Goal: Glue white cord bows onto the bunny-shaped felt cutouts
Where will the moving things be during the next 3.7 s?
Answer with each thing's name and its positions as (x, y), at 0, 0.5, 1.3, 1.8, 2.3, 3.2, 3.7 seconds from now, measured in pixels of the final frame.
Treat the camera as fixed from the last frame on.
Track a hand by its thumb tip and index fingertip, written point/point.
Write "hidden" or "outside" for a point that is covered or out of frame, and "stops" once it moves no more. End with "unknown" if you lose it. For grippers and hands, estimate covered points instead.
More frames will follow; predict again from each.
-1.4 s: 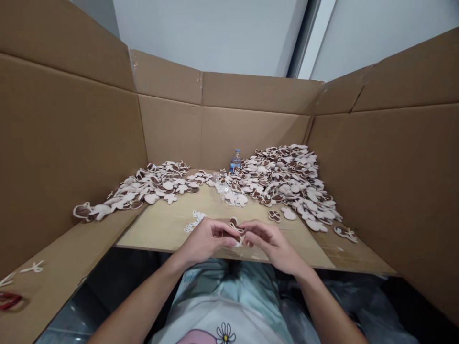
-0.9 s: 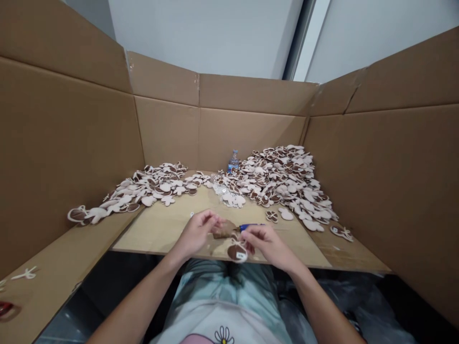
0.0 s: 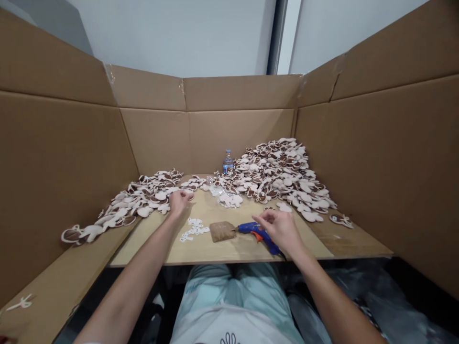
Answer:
blue hot glue gun: (258, 232) (256, 230) (250, 212) (247, 215) stops
brown felt bunny cutout: hidden (191, 195) (204, 210) (211, 215) stops
left hand: (191, 190)/(190, 196) (195, 196)/(193, 193) (206, 210)/(205, 209) (212, 220)/(210, 215) stops
right hand: (255, 214)/(256, 224) (258, 239)/(266, 241) (256, 225)/(254, 217) (245, 226)/(253, 230) (248, 226)/(255, 231) stops

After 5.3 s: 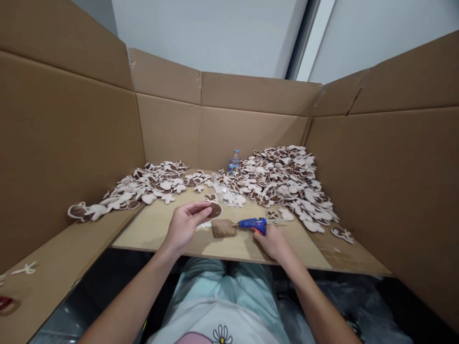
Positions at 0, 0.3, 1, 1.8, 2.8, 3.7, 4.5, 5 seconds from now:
brown felt bunny cutout: (213, 206) (203, 201) (201, 202) (224, 213) (233, 222) (237, 227) (233, 233) (242, 248)
small white cord bow: hidden hidden hidden hidden (241, 235) (240, 238) (241, 250) (241, 257)
left hand: (213, 209)/(212, 205) (205, 204)/(203, 199) (202, 203)/(201, 198) (224, 221)/(226, 214) (237, 237)/(234, 227) (239, 237)/(237, 227) (242, 251)/(228, 236) (238, 254)/(238, 241)

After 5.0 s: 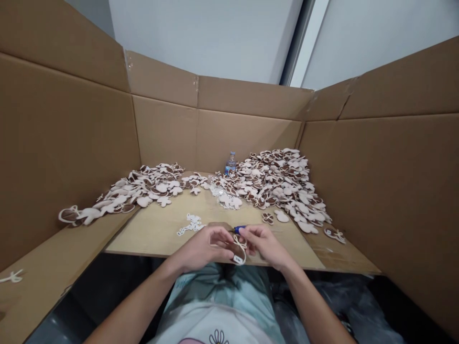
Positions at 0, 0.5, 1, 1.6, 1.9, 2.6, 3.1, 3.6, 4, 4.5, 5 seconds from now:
blue hot glue gun: (240, 230) (240, 230) (240, 230) (255, 233) (258, 221) (255, 212) (249, 216) (249, 215) stops
brown felt bunny cutout: hidden hidden hidden (191, 190) (198, 199) (213, 215) stops
left hand: (235, 256)/(234, 244) (201, 210)/(199, 218) (184, 200)/(185, 195) (197, 192)/(196, 190) (205, 202)/(201, 194) (214, 214)/(210, 216) (218, 220)/(221, 216) (217, 220)/(219, 215) stops
right hand: (238, 232)/(242, 247) (258, 219)/(255, 215) (261, 214)/(260, 227) (258, 244)/(263, 245) (257, 231)/(259, 232) (252, 224)/(256, 224) (248, 227)/(250, 226) (250, 225)/(251, 225) (251, 226)/(252, 224) (251, 225)/(252, 224) (254, 224)/(254, 221)

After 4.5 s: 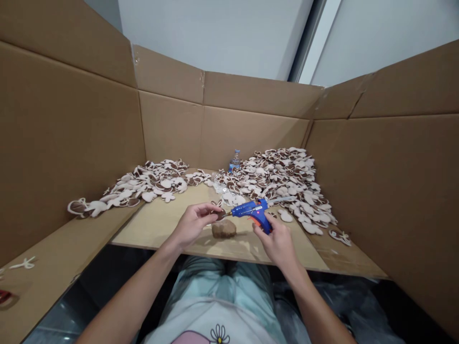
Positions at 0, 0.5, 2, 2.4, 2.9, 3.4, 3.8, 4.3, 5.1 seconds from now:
blue hot glue gun: (255, 212) (257, 211) (252, 232) stops
brown felt bunny cutout: (217, 210) (217, 210) (200, 201) (198, 199) (201, 199) (222, 214) (231, 216) (233, 219) (232, 220)
small white cord bow: hidden hidden hidden (207, 219) (221, 219) (246, 230) (241, 234) (241, 234) (236, 229)
left hand: (220, 217)/(222, 212) (219, 216)/(221, 210) (202, 206)/(204, 200) (201, 204)/(203, 197) (203, 205)/(206, 198) (224, 222)/(228, 218) (238, 238)/(236, 223) (238, 237)/(236, 231) (235, 228)/(232, 226)
right hand: (255, 223)/(255, 222) (258, 222)/(257, 219) (207, 223)/(202, 227) (205, 220)/(204, 220) (220, 219)/(223, 217) (246, 230)/(246, 226) (244, 235)/(247, 235) (242, 238)/(246, 238) (250, 226)/(252, 220)

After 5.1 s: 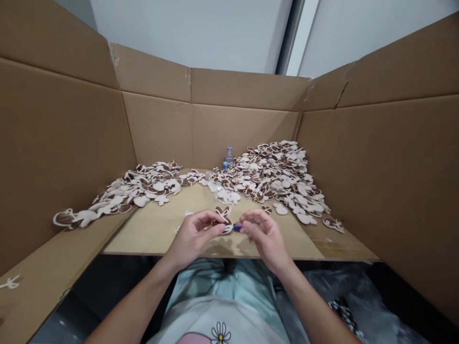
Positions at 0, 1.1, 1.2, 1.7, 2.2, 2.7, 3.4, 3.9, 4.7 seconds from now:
blue hot glue gun: (242, 227) (242, 227) (242, 227) (252, 229) (251, 224) (255, 211) (246, 210) (255, 207) (256, 208)
brown felt bunny cutout: hidden (160, 199) (160, 199) (160, 199) (161, 204) (164, 210) (186, 215) (202, 206) (207, 209)
left hand: (227, 228)/(225, 226) (206, 208)/(207, 217) (194, 198)/(197, 207) (164, 209)/(161, 197) (168, 210)/(167, 203) (172, 212)/(172, 211) (195, 211)/(193, 209) (211, 213)/(214, 208) (215, 216)/(215, 210)
right hand: (242, 224)/(245, 218) (240, 227)/(239, 220) (247, 221)/(250, 195) (254, 224)/(255, 226) (257, 233)/(258, 235) (259, 221)/(258, 222) (245, 222)/(250, 221) (251, 220)/(256, 219) (255, 220)/(259, 218)

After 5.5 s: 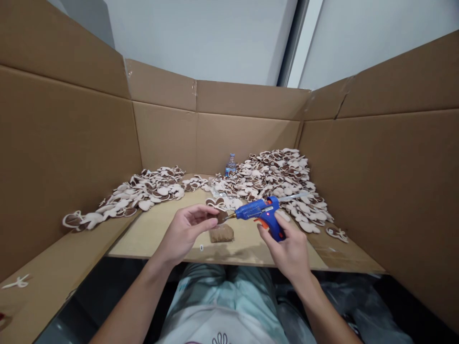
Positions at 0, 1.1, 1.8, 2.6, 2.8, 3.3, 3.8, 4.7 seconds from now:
blue hot glue gun: (262, 212) (249, 231) stops
brown felt bunny cutout: (218, 211) (210, 205) (206, 206) (229, 218) (231, 220) (234, 224) (237, 229) (237, 250)
small white cord bow: (201, 247) (201, 247) hidden hidden hidden hidden (244, 243) (240, 257)
left hand: (219, 221)/(218, 214) (211, 215)/(210, 207) (209, 214)/(208, 207) (236, 240)/(233, 225) (238, 240)/(234, 228) (240, 240)/(237, 233) (241, 244)/(236, 236) (237, 268)/(237, 246)
right hand: (260, 224)/(263, 226) (248, 237)/(257, 235) (207, 263)/(203, 265) (250, 237)/(242, 236) (252, 238)/(241, 236) (253, 241)/(240, 236) (242, 245)/(246, 234) (239, 234)/(243, 248)

